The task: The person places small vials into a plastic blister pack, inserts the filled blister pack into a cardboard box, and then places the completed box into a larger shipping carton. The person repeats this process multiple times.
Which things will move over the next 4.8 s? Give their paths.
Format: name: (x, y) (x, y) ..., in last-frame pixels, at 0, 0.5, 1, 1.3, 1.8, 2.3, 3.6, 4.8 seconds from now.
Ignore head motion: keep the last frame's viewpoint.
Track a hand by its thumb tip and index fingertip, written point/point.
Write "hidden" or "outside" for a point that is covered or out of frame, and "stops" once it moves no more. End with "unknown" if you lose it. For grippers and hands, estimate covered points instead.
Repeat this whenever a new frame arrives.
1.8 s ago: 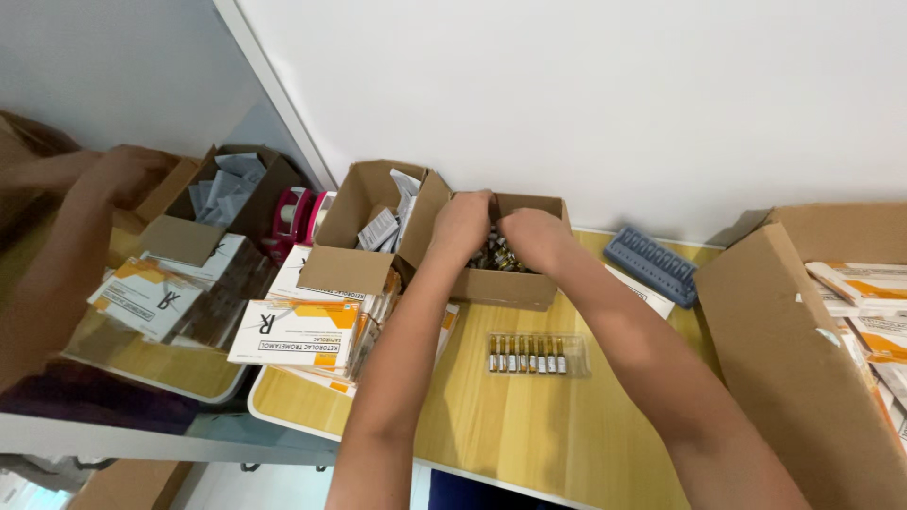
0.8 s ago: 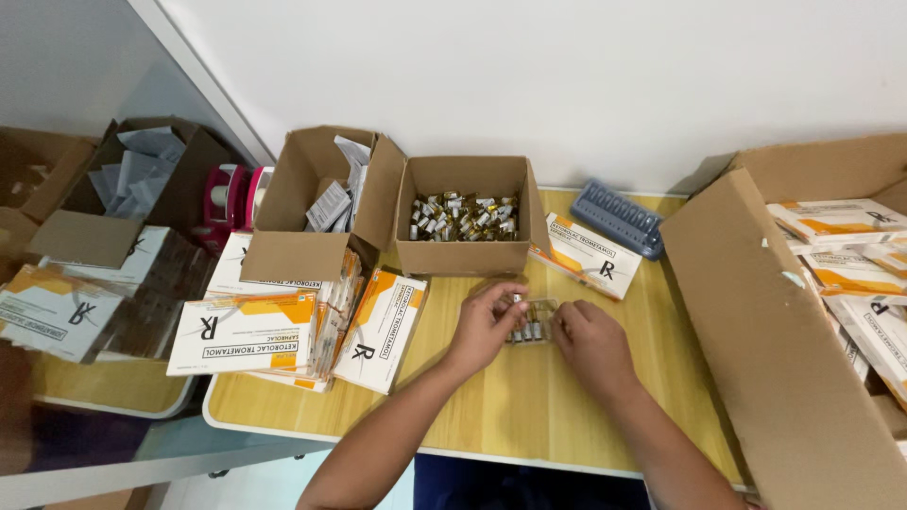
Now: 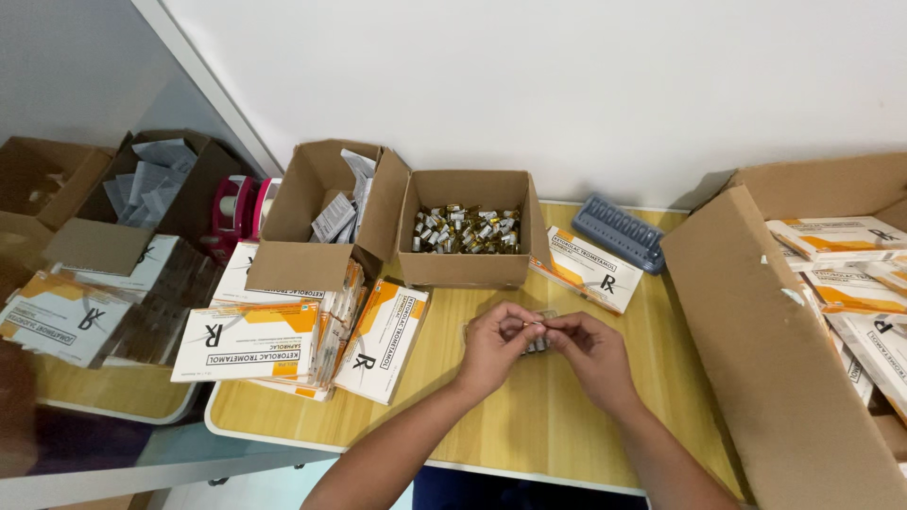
clear plastic vial tray: (527, 336) (527, 336) (527, 336) (527, 336) (527, 336) (527, 336) (527, 336) (523, 361)
white and orange medicine box: (591, 269) (591, 269) (591, 269) (591, 269) (591, 269) (591, 269) (593, 279) (600, 300)
small amber vial: (534, 327) (553, 343) (552, 347) (551, 346) (550, 345) (551, 345) (547, 352) hidden
small amber vial: (550, 327) (566, 342) (564, 353) (563, 348) (562, 349) (562, 351) (557, 355) hidden
left hand: (540, 326)/(535, 317) (549, 363)/(551, 356) (549, 366)/(546, 357) (548, 367)/(545, 358) (546, 364)/(545, 356) (546, 366)/(545, 359) (341, 156)/(344, 160) (380, 211)/(407, 172)
right hand: (552, 335)/(547, 324) (574, 323)/(571, 322) (558, 340)/(551, 328) (559, 363)/(562, 334) (561, 355)/(564, 332) (556, 358)/(565, 337) (549, 287)/(553, 280) (523, 398)/(505, 330)

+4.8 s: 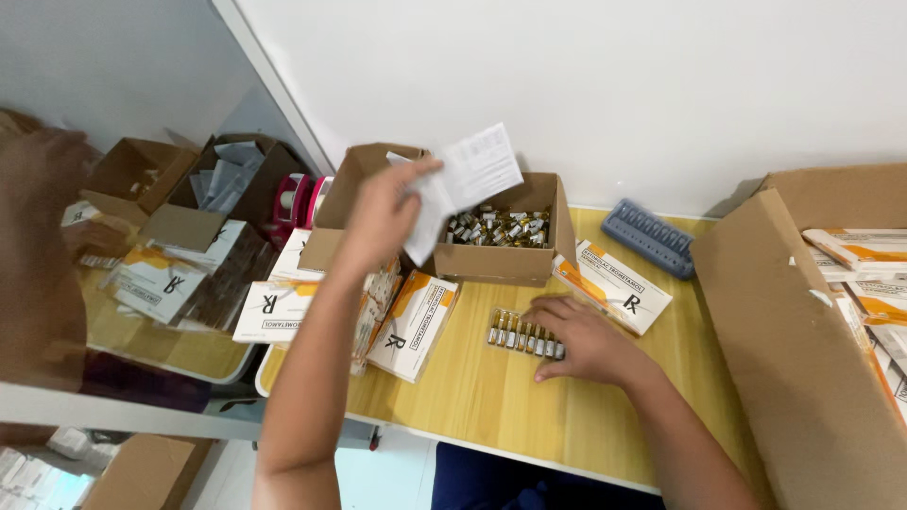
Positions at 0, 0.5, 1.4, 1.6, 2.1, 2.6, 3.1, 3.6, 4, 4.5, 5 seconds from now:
clear plastic vial tray: (536, 337) (560, 318) (525, 368) (546, 374) (703, 423) (655, 374) (684, 426) (684, 426) (652, 396) (607, 425) (603, 418)
folded paper leaflet: (461, 184) (448, 349) (509, 368) (539, 373) (697, 404) (644, 355) (667, 384) (667, 384) (638, 370) (578, 406) (575, 401)
white and orange medicine box: (619, 288) (619, 288) (619, 288) (619, 288) (608, 292) (506, 384) (512, 399) (495, 417) (482, 409) stops
left hand: (412, 197)/(437, 164) (430, 335)/(444, 316) (504, 398)/(501, 352) (534, 389)/(533, 340) (674, 365)/(660, 312) (545, 411)/(539, 327) (525, 424)/(526, 397) (510, 439)/(536, 454) (512, 444)/(546, 432) stops
right hand: (539, 380)/(524, 316) (570, 352)/(559, 314) (526, 405)/(509, 348) (552, 410)/(546, 372) (676, 433)/(704, 416) (613, 367)/(634, 334) (556, 407)/(558, 406) (582, 421)/(593, 394) (633, 407)/(638, 371) (607, 445)/(585, 412) (604, 440)/(585, 404)

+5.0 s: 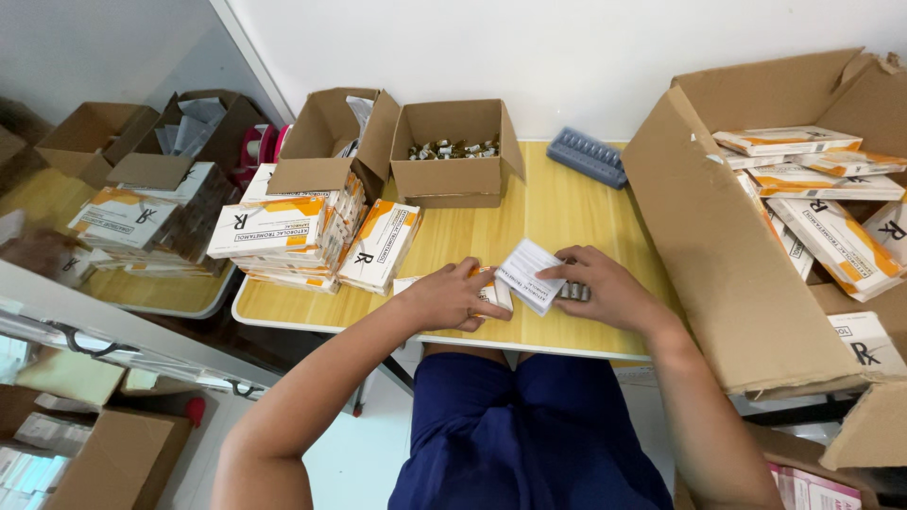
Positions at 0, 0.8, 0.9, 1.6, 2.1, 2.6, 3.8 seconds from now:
clear plastic vial tray: (557, 286) (554, 297) (551, 297) (538, 302) (541, 300) hidden hidden
folded paper leaflet: (533, 275) (530, 287) (527, 286) (519, 297) (517, 296) hidden hidden
white and orange medicine box: (451, 295) (453, 294) (453, 295) (450, 296) (455, 295) (520, 231) (541, 209)
left hand: (479, 325)/(508, 318) (474, 322)/(503, 280) (474, 322)/(502, 279) (474, 325)/(501, 265) (483, 326)/(503, 260) (540, 259)/(508, 191) (581, 216)/(517, 171)
right hand: (560, 308)/(542, 280) (555, 319)/(539, 271) (550, 321)/(541, 270) (521, 323)/(508, 304) (562, 291)/(570, 277) (540, 223)/(542, 211) (563, 207)/(557, 195)

